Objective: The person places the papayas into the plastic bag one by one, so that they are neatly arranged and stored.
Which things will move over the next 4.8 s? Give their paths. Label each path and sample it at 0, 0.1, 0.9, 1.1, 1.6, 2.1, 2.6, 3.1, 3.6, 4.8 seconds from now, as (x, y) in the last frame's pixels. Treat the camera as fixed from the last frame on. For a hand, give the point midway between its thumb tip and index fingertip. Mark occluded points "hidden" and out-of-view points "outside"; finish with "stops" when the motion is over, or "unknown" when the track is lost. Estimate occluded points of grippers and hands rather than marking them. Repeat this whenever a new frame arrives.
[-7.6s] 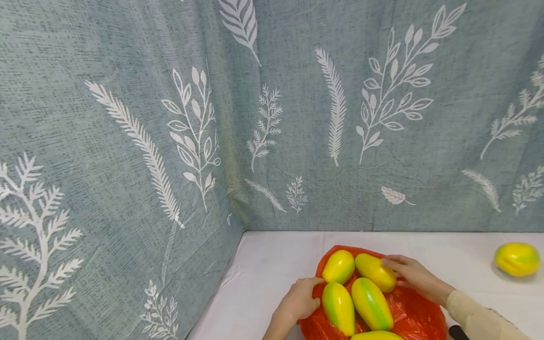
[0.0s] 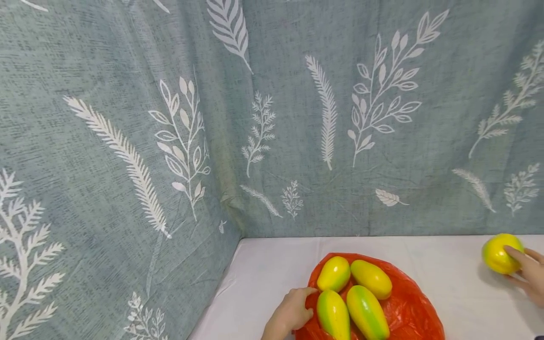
yellow-green papaya: (502, 254) (495, 251) (455, 251) (451, 252) (445, 262) (439, 275) (432, 285) (423, 291) (411, 306) (405, 320)
right hand: (499, 246) (490, 243) (451, 240) (448, 241) (441, 249) (434, 261) (426, 271) (418, 275) (403, 286) (395, 300)

